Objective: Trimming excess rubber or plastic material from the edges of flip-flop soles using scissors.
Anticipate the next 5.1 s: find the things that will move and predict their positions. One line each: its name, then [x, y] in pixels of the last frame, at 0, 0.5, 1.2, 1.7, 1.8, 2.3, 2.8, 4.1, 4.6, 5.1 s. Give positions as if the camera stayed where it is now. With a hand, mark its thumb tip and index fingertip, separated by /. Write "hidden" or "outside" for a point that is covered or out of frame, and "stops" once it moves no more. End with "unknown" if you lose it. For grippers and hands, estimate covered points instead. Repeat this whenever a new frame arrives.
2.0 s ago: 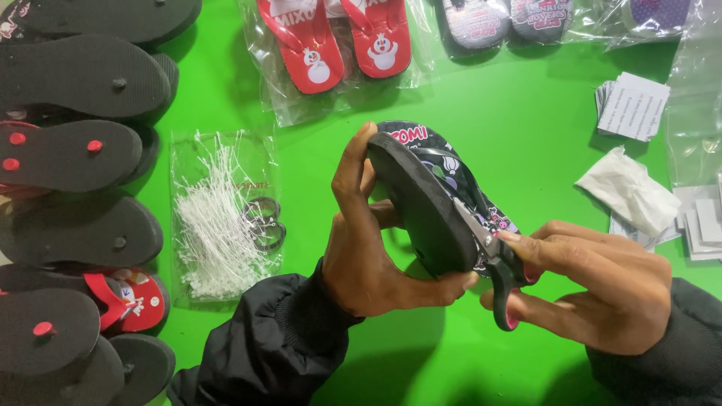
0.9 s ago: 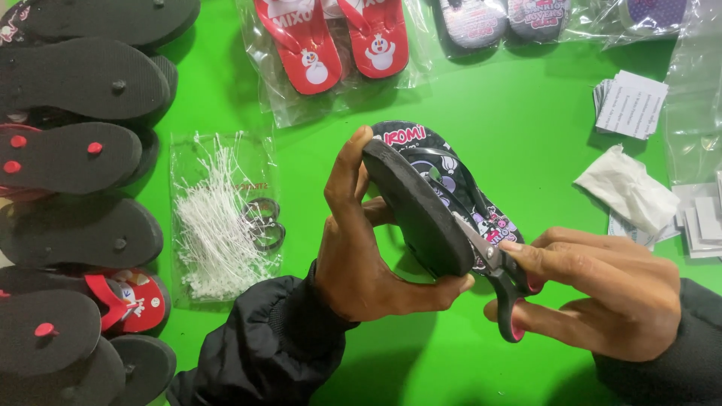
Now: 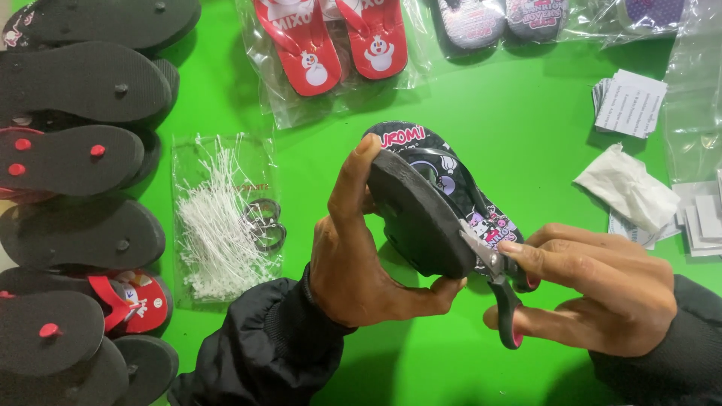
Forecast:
black Kuromi flip-flop: [420, 214] [422, 226] [427, 231] [431, 237] [432, 237] [427, 232] [419, 223] [392, 187] [368, 169] [364, 177]
black and pink scissors: [494, 268] [498, 280] [499, 284] [503, 284] [504, 282] [504, 283] [501, 278] [488, 256] [483, 254] [500, 189]
left hand: [457, 275]/[359, 151] [456, 274]/[387, 161] [453, 264]/[392, 183] [454, 263]/[404, 194] [453, 261]/[404, 194] [447, 256]/[409, 194] [432, 240]/[407, 188] [392, 192]/[386, 156] [359, 168]/[389, 168] [360, 184]/[419, 158]
right hand: [498, 326]/[508, 249] [501, 332]/[515, 250] [492, 332]/[516, 249] [498, 327]/[517, 252] [494, 325]/[515, 258] [497, 327]/[516, 255] [490, 319]/[511, 250] [489, 306]/[499, 240] [491, 299]/[493, 241] [517, 224]/[524, 182]

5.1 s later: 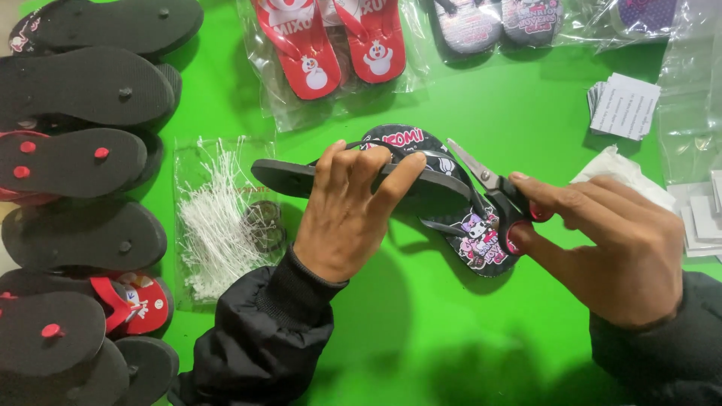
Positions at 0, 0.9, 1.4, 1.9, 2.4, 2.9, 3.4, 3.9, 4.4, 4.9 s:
black Kuromi flip-flop: [363, 178] [352, 160] [358, 169] [359, 183] [359, 225] [354, 223] [351, 222] [355, 222] [346, 209] [381, 200]
black and pink scissors: [496, 189] [501, 197] [471, 230] [464, 227] [459, 221] [455, 222] [454, 221] [453, 246] [452, 255] [501, 229]
left hand: [359, 185]/[417, 159] [384, 174]/[398, 187] [373, 192]/[395, 196] [372, 201]/[397, 195] [420, 207]/[419, 208] [413, 202]/[414, 196] [410, 198]/[410, 194] [414, 220]/[418, 213] [386, 214]/[378, 197] [413, 217]/[385, 188]
right hand: [514, 224]/[520, 182] [513, 235]/[526, 193] [479, 245]/[477, 220] [468, 252]/[454, 220] [466, 239]/[454, 212] [472, 258]/[448, 210] [521, 213]/[464, 190] [480, 281]/[455, 220] [452, 315]/[446, 221] [473, 251]/[522, 184]

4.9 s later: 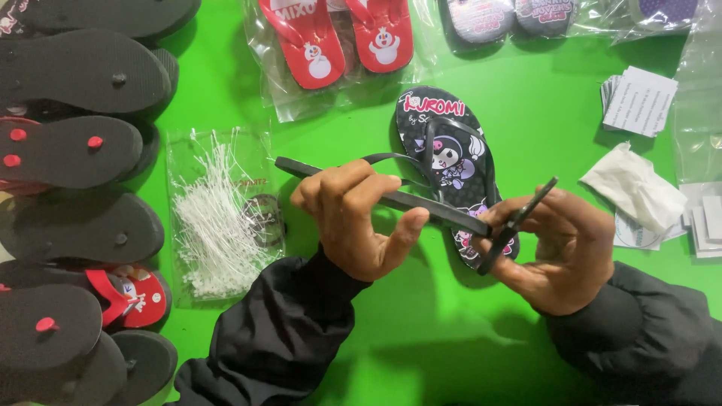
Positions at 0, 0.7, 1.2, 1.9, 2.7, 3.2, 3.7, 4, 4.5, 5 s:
black Kuromi flip-flop: [386, 196] [391, 164] [333, 152] [336, 153] [336, 150] [341, 148] [346, 148] stops
black and pink scissors: [510, 228] [537, 264] [446, 245] [443, 243] [440, 242] [441, 242] [440, 242] [439, 242] [439, 242] [443, 246]
left hand: [419, 215]/[390, 184] [420, 206]/[416, 144] [361, 202]/[364, 154] [393, 219]/[357, 143] [395, 221]/[361, 150] [399, 223]/[365, 154] [404, 229]/[369, 154] [409, 234]/[372, 158] [414, 236]/[375, 157] [405, 237]/[374, 163]
right hand: [480, 249]/[534, 181] [494, 273]/[557, 244] [446, 273]/[447, 233] [454, 263]/[441, 235] [451, 265]/[435, 236] [451, 264]/[436, 235] [450, 268]/[437, 234] [443, 265]/[436, 234] [444, 270]/[437, 236] [443, 284]/[446, 237]

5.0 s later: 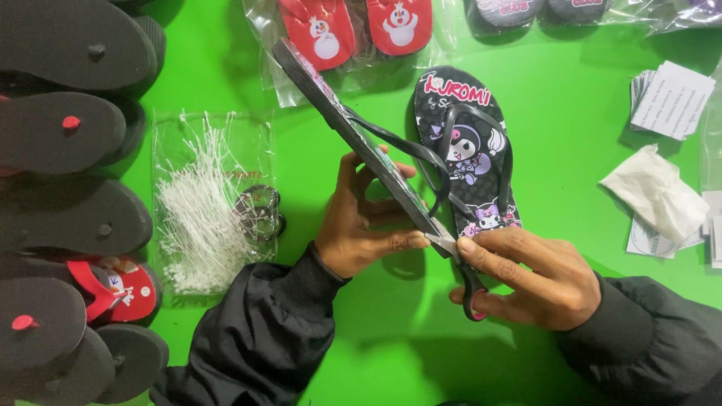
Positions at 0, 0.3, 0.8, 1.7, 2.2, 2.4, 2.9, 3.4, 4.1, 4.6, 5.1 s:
black Kuromi flip-flop: [361, 147] [362, 147] [364, 145] [369, 147] [372, 151] [373, 153] [380, 156] [384, 157] [382, 163] [387, 171] [391, 176]
left hand: [420, 244]/[386, 160] [418, 243]/[387, 159] [421, 247]/[389, 158] [432, 253]/[395, 160] [438, 259]/[397, 174] [436, 258]/[395, 177] [437, 259]/[389, 157] [438, 258]/[394, 164] [439, 260]/[380, 145] [445, 267]/[388, 161] [448, 272]/[389, 164]

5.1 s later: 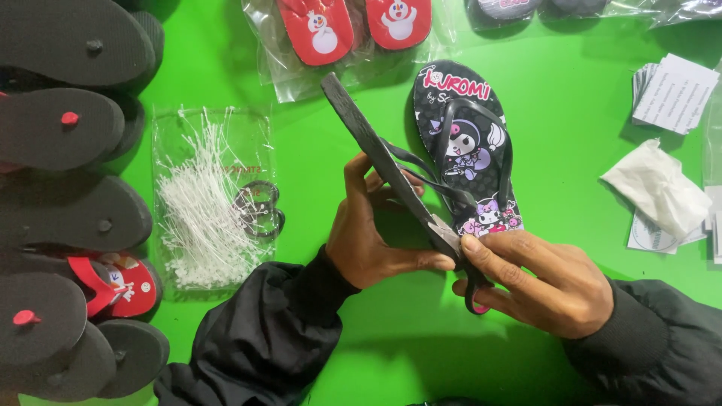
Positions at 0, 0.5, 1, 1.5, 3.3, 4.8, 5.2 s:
black Kuromi flip-flop: [390, 171] [393, 177] [394, 178] [399, 181] [361, 229] [341, 205] [338, 206]
black and pink scissors: [461, 251] [461, 252] [461, 253] [464, 253] [473, 226] [459, 229] [456, 232]
left hand: [445, 267]/[387, 158] [450, 270]/[388, 155] [447, 273]/[390, 156] [448, 277]/[393, 157] outside [375, 238]/[389, 183] [383, 242]/[391, 184]
right hand: [463, 288]/[469, 245] [462, 289]/[468, 245] [468, 288]/[468, 245] [473, 291]/[470, 247] [467, 276]/[475, 215] [471, 266]/[464, 227] [467, 268]/[459, 229]

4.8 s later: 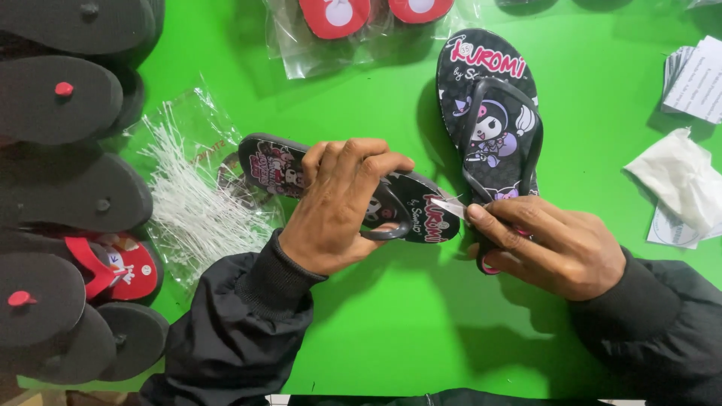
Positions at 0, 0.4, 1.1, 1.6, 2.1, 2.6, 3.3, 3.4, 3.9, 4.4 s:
black Kuromi flip-flop: [352, 189] [349, 190] [348, 192] [350, 196] [352, 196] [353, 200] [359, 205] stops
black and pink scissors: [474, 217] [470, 220] [468, 224] [466, 228] [465, 227] [466, 230] stops
left hand: [386, 224]/[404, 167] [394, 228]/[406, 168] [398, 230]/[407, 168] [408, 236]/[410, 174] [411, 239]/[412, 175] [403, 242]/[416, 178] [408, 249]/[427, 184] stops
right hand: [483, 255]/[479, 215] [480, 257]/[475, 217] [483, 259]/[472, 219] [480, 262]/[468, 223] [479, 267]/[470, 224] [487, 271]/[470, 229] stops

